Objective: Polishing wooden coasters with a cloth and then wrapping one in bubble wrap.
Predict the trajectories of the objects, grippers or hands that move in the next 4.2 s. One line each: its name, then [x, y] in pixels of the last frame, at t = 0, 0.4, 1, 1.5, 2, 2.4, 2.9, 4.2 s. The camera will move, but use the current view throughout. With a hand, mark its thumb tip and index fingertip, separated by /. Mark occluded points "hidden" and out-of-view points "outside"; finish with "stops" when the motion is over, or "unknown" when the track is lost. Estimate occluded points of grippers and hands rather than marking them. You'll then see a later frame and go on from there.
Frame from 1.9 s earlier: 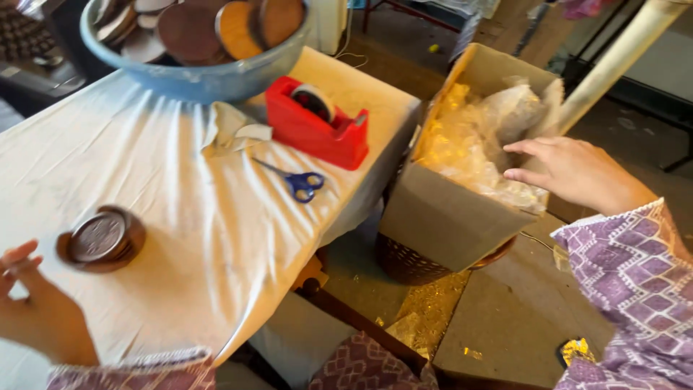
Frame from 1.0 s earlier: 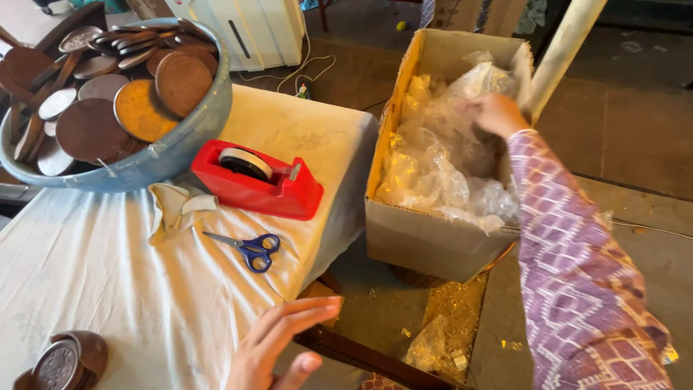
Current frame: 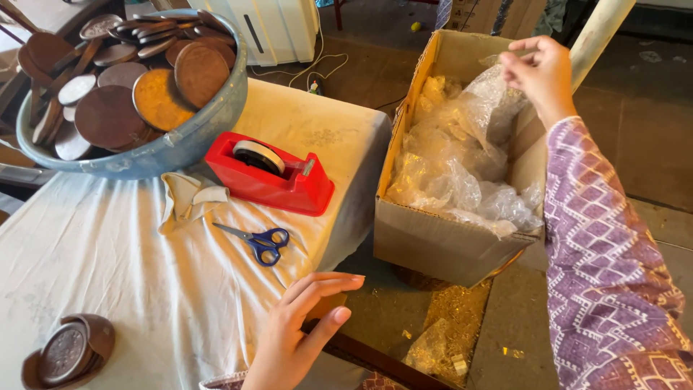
clear bubble wrap sheet: [489, 95] [491, 89] [413, 172] [325, 181] [281, 180] [222, 259] [113, 343] outside
crumpled clear plastic scrap: hidden hidden hidden [488, 157] [430, 170] [471, 148] hidden hidden
left hand: [345, 310]/[354, 285] [333, 313]/[336, 278] [404, 216]/[341, 157] [268, 194]/[256, 177] [188, 201]/[172, 192] [120, 237]/[94, 230] [22, 293]/outside outside
right hand: [503, 53]/[512, 48] [497, 79]/[512, 51] [373, 206]/[349, 151] [470, 139]/[462, 130] [450, 184]/[454, 175] [482, 161]/[476, 128] [414, 169]/[399, 153] [132, 260]/[123, 234]

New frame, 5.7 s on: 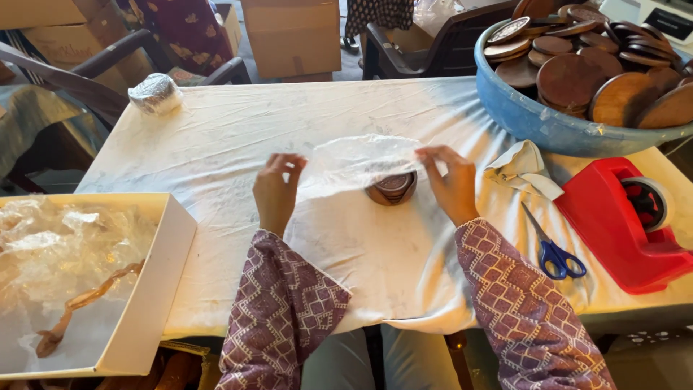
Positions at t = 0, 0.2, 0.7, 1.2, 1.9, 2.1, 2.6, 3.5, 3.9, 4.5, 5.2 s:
clear bubble wrap sheet: [363, 165] [360, 172] [382, 183] [382, 185] [378, 186] [375, 185] [376, 203] [383, 214] [379, 225] [369, 231] [364, 223]
left hand: [306, 166]/[305, 166] [318, 160]/[307, 147] [364, 183]/[357, 173] [374, 191]/[366, 178] [381, 193]/[377, 178] [379, 188]/[379, 181] [378, 187]/[378, 182] [389, 193]/[389, 189] [385, 191]/[384, 187] [370, 181]/[374, 173] [370, 186]/[374, 179]
right hand: [423, 156]/[419, 151] [407, 170]/[403, 166] [384, 194]/[383, 171] [385, 195]/[379, 176] [387, 192]/[380, 173] [400, 175]/[392, 173] [552, 118]/[541, 129] [592, 85]/[593, 100] [599, 109]/[623, 132] [425, 162]/[419, 174] [391, 183]/[376, 202]

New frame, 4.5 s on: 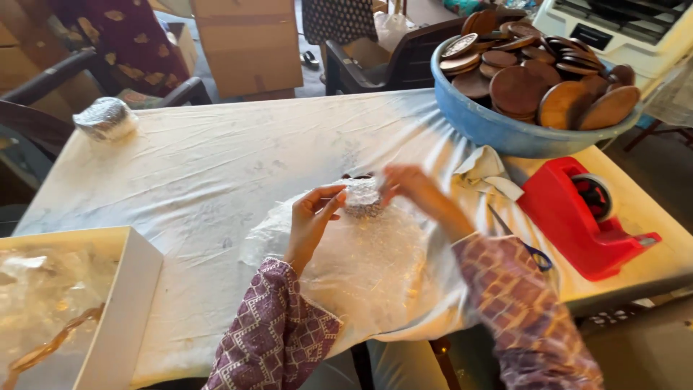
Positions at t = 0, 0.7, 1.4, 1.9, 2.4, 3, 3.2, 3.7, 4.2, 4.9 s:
clear bubble wrap sheet: [344, 247] [338, 240] [334, 240] [331, 241] [334, 238] [333, 237] [335, 238] [334, 236] [335, 238] [325, 235]
left hand: [341, 197]/[344, 188] [342, 202]/[345, 195] [338, 195]/[318, 190] [342, 199]/[344, 191] [339, 198]/[339, 193] [344, 203]/[345, 190] [343, 200]/[338, 197] [343, 198]/[346, 190] [340, 208]/[342, 199] unknown
right hand: [393, 175]/[388, 187] [362, 198]/[349, 217] [353, 194]/[358, 197] [360, 194]/[357, 187] [356, 199]/[351, 194] [356, 196]/[351, 191] [355, 197]/[346, 195] [357, 197]/[353, 193] [357, 200]/[351, 193] [381, 171]/[371, 179]

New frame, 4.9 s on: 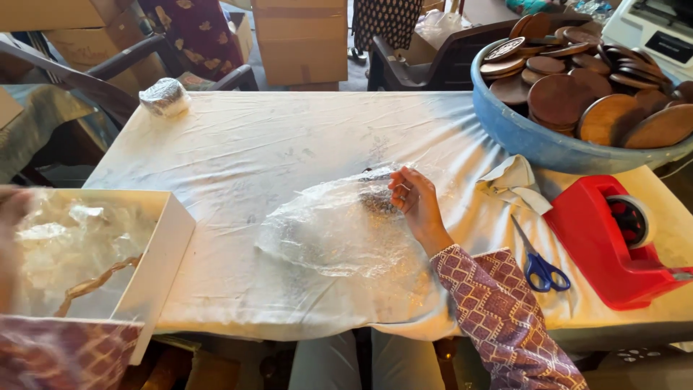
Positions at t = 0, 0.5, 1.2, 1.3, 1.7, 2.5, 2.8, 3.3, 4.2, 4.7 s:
clear bubble wrap sheet: [344, 225] [345, 231] [361, 242] [363, 242] [371, 223] [374, 229] [376, 239] [379, 256] [366, 239] [328, 234]
right hand: [408, 167]/[397, 175] [405, 169]/[392, 179] [387, 183]/[391, 167] [378, 193]/[382, 173] [411, 165]/[411, 166] [387, 182]/[394, 170] [355, 233]/[368, 167] [395, 185]/[383, 192] [415, 209]/[399, 195] [375, 275]/[355, 246]

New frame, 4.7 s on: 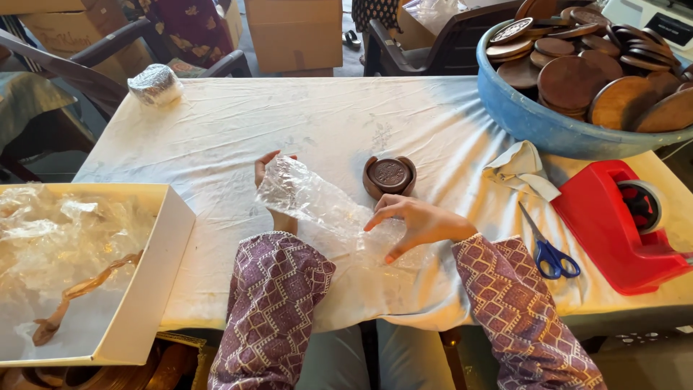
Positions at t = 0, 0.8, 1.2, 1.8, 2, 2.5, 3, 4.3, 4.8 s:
clear bubble wrap sheet: [341, 222] [377, 199] [365, 201] [303, 185] [300, 187] [304, 168] [341, 202] [356, 207] [356, 207]
wooden coaster set in holder: [389, 178] [389, 178] [389, 178] [389, 177] [383, 176] [406, 162] [395, 168] [390, 166] [358, 152]
left hand: [296, 158]/[291, 155] [327, 171]/[333, 185] [349, 178]/[327, 172] [316, 155]/[313, 141] [341, 165]/[321, 148] [341, 166]/[322, 151] [407, 201]/[389, 164] [389, 185]/[384, 163] [358, 150]/[351, 149]
right hand: [389, 262]/[369, 234] [435, 160]/[425, 155] [417, 164]/[414, 158] [379, 205]/[399, 154] [368, 200]/[396, 155] [397, 182]/[415, 146] [381, 193]/[404, 145] [400, 178]/[419, 139] [391, 200]/[397, 171]

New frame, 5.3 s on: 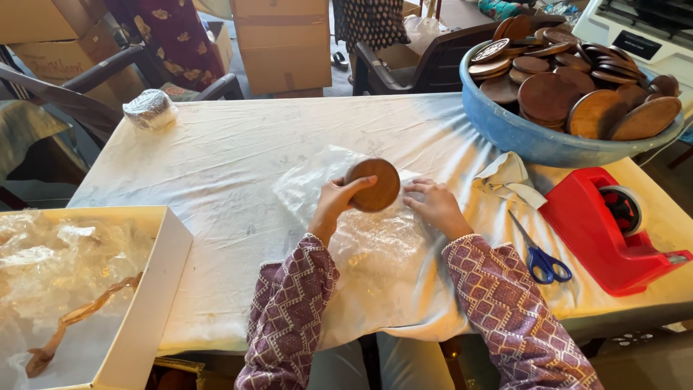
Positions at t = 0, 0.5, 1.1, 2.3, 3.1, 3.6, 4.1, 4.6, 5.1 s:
clear bubble wrap sheet: [355, 217] [358, 206] [364, 211] [367, 215] [370, 219] [368, 200] [382, 205] [386, 208] [375, 209]
wooden coaster set in holder: [371, 185] [381, 198] [367, 189] [364, 199] [367, 180] stops
left hand: [370, 181]/[363, 181] [379, 189]/[348, 179] [361, 177]/[335, 175] [351, 176]/[332, 173] [305, 179]/[263, 162] [312, 193]/[296, 191] [338, 187]/[324, 169] [321, 184]/[313, 184] [315, 201]/[299, 204]
right hand: [405, 201]/[405, 188] [410, 185]/[409, 184] [397, 201]/[406, 178] [402, 209]/[413, 199] [417, 201]/[418, 180] [426, 159]/[417, 149] [418, 166]/[418, 143] [434, 205]/[459, 192] [436, 181]/[452, 149]

